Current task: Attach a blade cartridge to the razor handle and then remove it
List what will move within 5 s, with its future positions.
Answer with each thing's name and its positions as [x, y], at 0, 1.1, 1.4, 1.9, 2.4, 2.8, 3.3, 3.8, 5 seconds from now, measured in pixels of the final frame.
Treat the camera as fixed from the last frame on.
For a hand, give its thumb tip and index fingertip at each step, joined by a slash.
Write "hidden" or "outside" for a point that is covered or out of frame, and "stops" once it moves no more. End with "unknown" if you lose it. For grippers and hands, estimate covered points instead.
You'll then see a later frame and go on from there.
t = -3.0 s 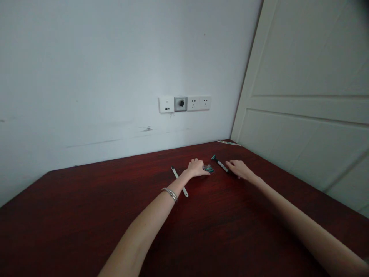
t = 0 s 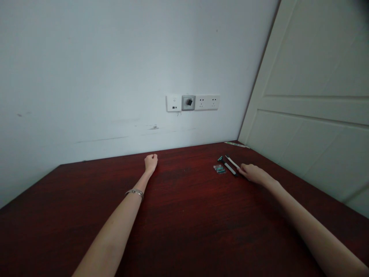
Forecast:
grey and black razor handle: [229, 168] [229, 168] [229, 168] [229, 168] [229, 168] [229, 168] [229, 168] [229, 168] [194, 157]
black and teal blade cartridge: [220, 158] [220, 158] [220, 158] [220, 158] [220, 158] [220, 158] [220, 158] [220, 158] [190, 141]
left hand: [155, 155]/[157, 161] [153, 155]/[156, 161] [149, 156]/[153, 161] [144, 167]/[147, 167] [146, 168]/[149, 166] [147, 167]/[150, 165] [148, 167]/[152, 166] [148, 169]/[152, 167] [163, 161]/[164, 160]
right hand: [238, 169]/[242, 173] [218, 161]/[223, 163] [184, 167]/[187, 167] [170, 172]/[171, 165] [173, 170]/[172, 164] [174, 169]/[173, 164] [189, 150]/[186, 149] [228, 166]/[228, 164] [195, 161]/[195, 159]

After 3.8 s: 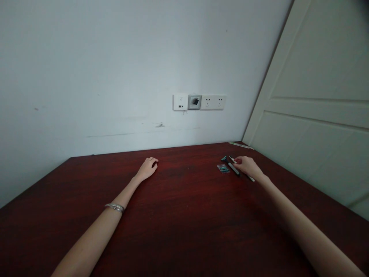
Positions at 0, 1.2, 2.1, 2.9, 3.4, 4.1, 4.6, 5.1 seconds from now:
grey and black razor handle: [234, 168] [202, 153] [170, 160] [148, 177] [146, 179] [148, 182] [149, 182] [151, 181]
long thin white brush: [243, 169] [243, 169] [243, 169] [241, 171] [211, 165] [165, 183] [161, 183] [162, 183]
black and teal blade cartridge: [224, 158] [196, 139] [165, 143] [150, 161] [148, 164] [150, 167] stops
left hand: [156, 164]/[159, 163] [172, 157]/[173, 156] [172, 157]/[171, 158] [150, 175]/[146, 176] [147, 179]/[142, 179] [148, 185]/[144, 181] [149, 182]/[145, 177] [151, 183]/[145, 183]
right hand: [233, 164]/[234, 162] [204, 158]/[203, 156] [208, 156]/[207, 154] [240, 172]/[241, 171] [209, 165]/[209, 166] [161, 185]/[162, 183] [156, 187]/[158, 185] [155, 187]/[159, 186]

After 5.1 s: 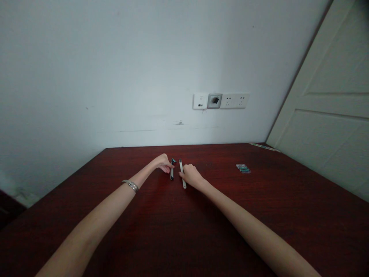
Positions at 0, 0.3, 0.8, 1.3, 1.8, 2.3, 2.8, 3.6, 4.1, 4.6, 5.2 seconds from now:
grey and black razor handle: [172, 172] [173, 171] [173, 171] [173, 171] [173, 171] [173, 171] [173, 171] [173, 170] [174, 168] [188, 169] [188, 170]
long thin white brush: [182, 174] [183, 173] [183, 173] [183, 173] [183, 173] [183, 173] [183, 173] [183, 173] [190, 171] [196, 173] [196, 172]
clear case of teal cartridges: [243, 168] [243, 168] [243, 168] [243, 168] [242, 163] [197, 163] [203, 161] stops
black and teal blade cartridge: [174, 161] [175, 160] [175, 160] [175, 160] [175, 160] [175, 160] [175, 160] [175, 159] [176, 158] [189, 159] [189, 159]
left hand: [176, 170]/[171, 169] [174, 164]/[168, 166] [162, 151]/[163, 153] [168, 148]/[168, 151] [168, 149]/[169, 153] [167, 149]/[167, 153] [168, 150]/[168, 154] [177, 166]/[173, 166] [176, 165]/[174, 167] [191, 165]/[188, 168] [189, 165]/[187, 167]
right hand: [180, 173]/[183, 173] [184, 169]/[187, 172] [236, 164]/[227, 151] [248, 171]/[240, 155] [243, 166]/[237, 154] [198, 167]/[192, 154] [203, 165]/[197, 154] [182, 169]/[185, 170] [189, 168]/[192, 171] [194, 170]/[198, 172] [207, 166]/[202, 154]

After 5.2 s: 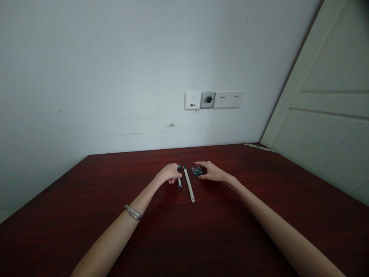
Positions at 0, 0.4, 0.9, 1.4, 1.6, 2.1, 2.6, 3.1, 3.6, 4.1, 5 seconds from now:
grey and black razor handle: [179, 181] [179, 180] [178, 179] [178, 179] [178, 179] [178, 179] [179, 180] [179, 180] [176, 170] [191, 163] [195, 160]
black and teal blade cartridge: [180, 168] [179, 167] [178, 167] [178, 167] [178, 167] [178, 167] [179, 166] [179, 166] [181, 158] [197, 145] [194, 142]
left hand: [179, 177]/[177, 181] [179, 175]/[175, 180] [156, 161]/[151, 159] [157, 162]/[156, 159] [157, 162]/[157, 159] [166, 163]/[165, 165] [180, 175]/[175, 176] [180, 176]/[177, 176] [177, 167]/[172, 173] [194, 159]/[192, 164] [174, 144]/[176, 154]
right hand: [200, 178]/[195, 164] [199, 178]/[195, 163] [210, 167]/[208, 162] [210, 167]/[207, 162] [210, 167]/[207, 162] [211, 167]/[208, 162] [211, 166]/[208, 162] [211, 166]/[208, 162] [211, 166]/[208, 161] [199, 158]/[194, 153] [195, 155]/[194, 155]

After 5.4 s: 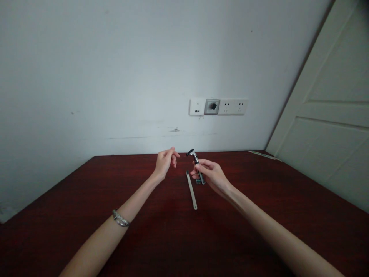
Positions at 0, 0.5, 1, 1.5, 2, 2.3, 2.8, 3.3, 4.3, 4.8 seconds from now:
grey and black razor handle: [199, 169] [197, 173] [198, 177] stops
black and teal blade cartridge: [190, 152] [193, 154] [191, 160] [192, 162] [192, 163] [192, 164] [193, 164] [193, 162] [192, 162] [190, 160]
left hand: [175, 148]/[179, 157] [176, 150]/[180, 157] [186, 148]/[198, 150] [189, 152]/[201, 153] [190, 153]/[202, 155] [190, 153]/[203, 155] [193, 153]/[204, 156] [187, 165]/[196, 159] [188, 169]/[195, 159] [186, 164]/[194, 157]
right hand: [196, 166]/[195, 164] [195, 168]/[195, 167] [197, 164]/[192, 175] [195, 166]/[195, 179] [194, 167]/[195, 180] [194, 168]/[196, 180] [195, 168]/[196, 180] [196, 167]/[195, 180] [195, 167]/[195, 182] [194, 168]/[194, 185]

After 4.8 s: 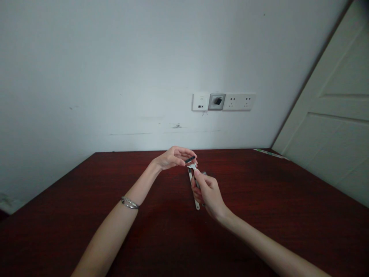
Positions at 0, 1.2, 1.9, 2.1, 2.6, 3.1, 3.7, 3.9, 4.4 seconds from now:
grey and black razor handle: [197, 181] [198, 181] [199, 177] [199, 178] [198, 183] [194, 180] [194, 166] [195, 164] [191, 161]
black and teal blade cartridge: [190, 160] [180, 166] [173, 170] [173, 171] [173, 171] stops
left hand: [185, 166]/[195, 157] [178, 173]/[184, 166] [170, 176]/[177, 169] [170, 176]/[177, 169] [171, 177]/[176, 168] [168, 162]/[169, 162] [191, 177]/[192, 178] [197, 175]/[201, 173] [194, 166]/[195, 166]
right hand: [194, 170]/[195, 188] [198, 174]/[193, 188] [198, 171]/[200, 178] [198, 170]/[200, 177] [198, 170]/[193, 176] [194, 168]/[188, 172] [196, 153]/[189, 156] [197, 153]/[191, 155] [200, 151]/[196, 150]

